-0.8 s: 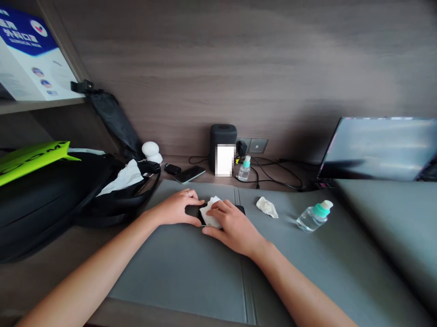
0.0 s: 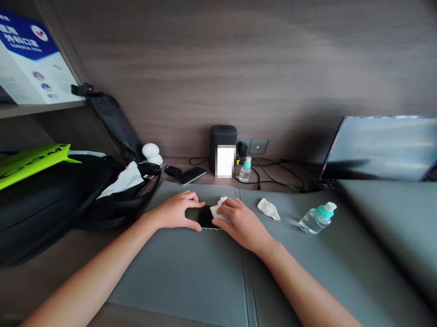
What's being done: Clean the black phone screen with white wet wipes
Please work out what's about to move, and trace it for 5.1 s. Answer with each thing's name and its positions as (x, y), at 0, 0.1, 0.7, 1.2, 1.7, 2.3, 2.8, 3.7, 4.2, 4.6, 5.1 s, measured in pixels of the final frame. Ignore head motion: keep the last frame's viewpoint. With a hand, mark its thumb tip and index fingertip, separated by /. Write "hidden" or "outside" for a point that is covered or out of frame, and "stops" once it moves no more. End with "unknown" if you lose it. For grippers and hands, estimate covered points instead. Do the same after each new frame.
right hand: (212, 222)/(216, 219) (214, 219)/(219, 221) (216, 222)/(217, 218) (221, 219)/(223, 222) (226, 219)/(221, 219) (223, 220)/(222, 220) stops

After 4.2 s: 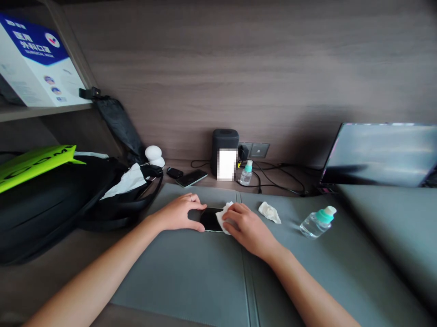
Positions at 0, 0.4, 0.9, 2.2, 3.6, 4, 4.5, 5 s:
white wet wipe: (224, 217) (221, 220) (223, 216) (212, 219) (207, 215) (208, 214) (207, 213) (210, 216)
right hand: (226, 221)/(223, 222) (225, 222)/(221, 224) (225, 221)/(221, 222) (216, 225)/(213, 225) (201, 245)/(199, 224) (201, 241)/(201, 223) (202, 243)/(201, 224) (205, 240)/(204, 224)

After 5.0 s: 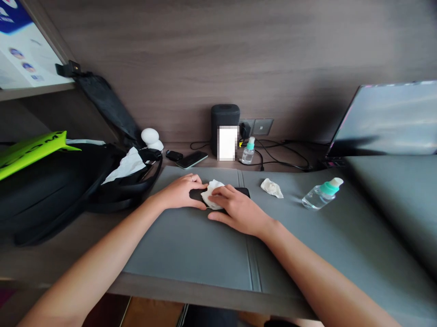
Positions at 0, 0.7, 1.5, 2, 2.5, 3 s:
white wet wipe: (212, 193) (218, 187) (217, 191) (222, 189) (221, 188) (215, 193)
right hand: (208, 216)/(206, 202) (218, 205)/(211, 195) (211, 209)/(211, 200) (215, 208)/(214, 197) (216, 206)/(216, 195) (212, 211)/(209, 199)

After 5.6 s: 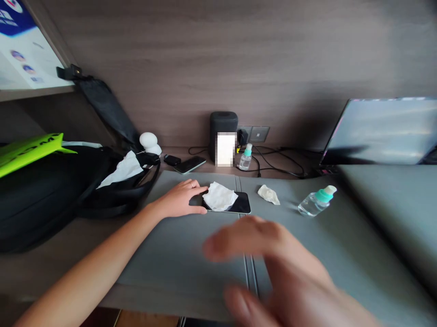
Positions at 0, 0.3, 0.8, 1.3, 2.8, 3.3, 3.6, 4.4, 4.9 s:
white wet wipe: (220, 197) (214, 199) (224, 195) (227, 198) (224, 197) (218, 199) (222, 200) (229, 203) (231, 205)
right hand: (226, 248)/(200, 219) (206, 215)/(204, 189) (202, 228)/(211, 192) (208, 227)/(215, 194) (226, 199)/(222, 201) (221, 199)/(219, 200) (224, 197)/(224, 202) (231, 195)/(228, 200) (234, 197)/(229, 201)

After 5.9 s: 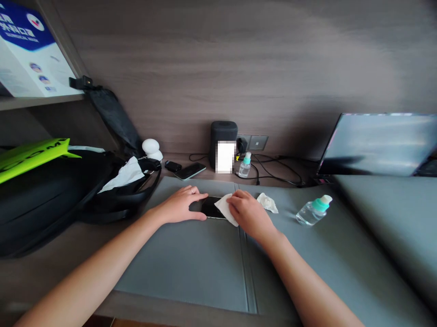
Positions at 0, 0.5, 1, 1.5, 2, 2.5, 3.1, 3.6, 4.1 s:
white wet wipe: (226, 209) (218, 205) (216, 206) (213, 205) (215, 204) (210, 202) (216, 205) (221, 208) (232, 212)
right hand: (230, 204)/(226, 206) (222, 207)/(221, 207) (215, 211)/(215, 211) (207, 222)/(208, 216) (204, 222)/(205, 210) (201, 231)/(200, 207) (213, 225)/(205, 216) (220, 215)/(217, 218) (230, 204)/(228, 204)

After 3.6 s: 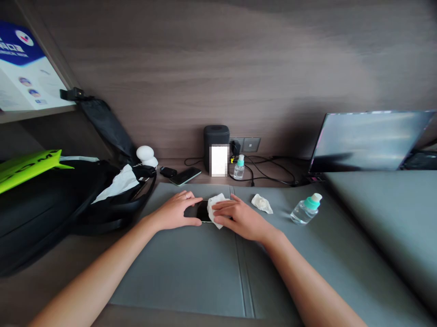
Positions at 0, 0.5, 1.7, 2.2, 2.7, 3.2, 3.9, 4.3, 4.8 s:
white wet wipe: (216, 210) (228, 213) (219, 215) (222, 210) (224, 214) (221, 206) (223, 218) (209, 213) (208, 211)
right hand: (215, 217)/(213, 221) (225, 206)/(223, 205) (219, 214)/(215, 215) (217, 222)/(213, 210) (222, 220)/(215, 214) (228, 215)/(216, 212) (217, 216)/(219, 222) (210, 227)/(205, 224) (204, 228)/(202, 217)

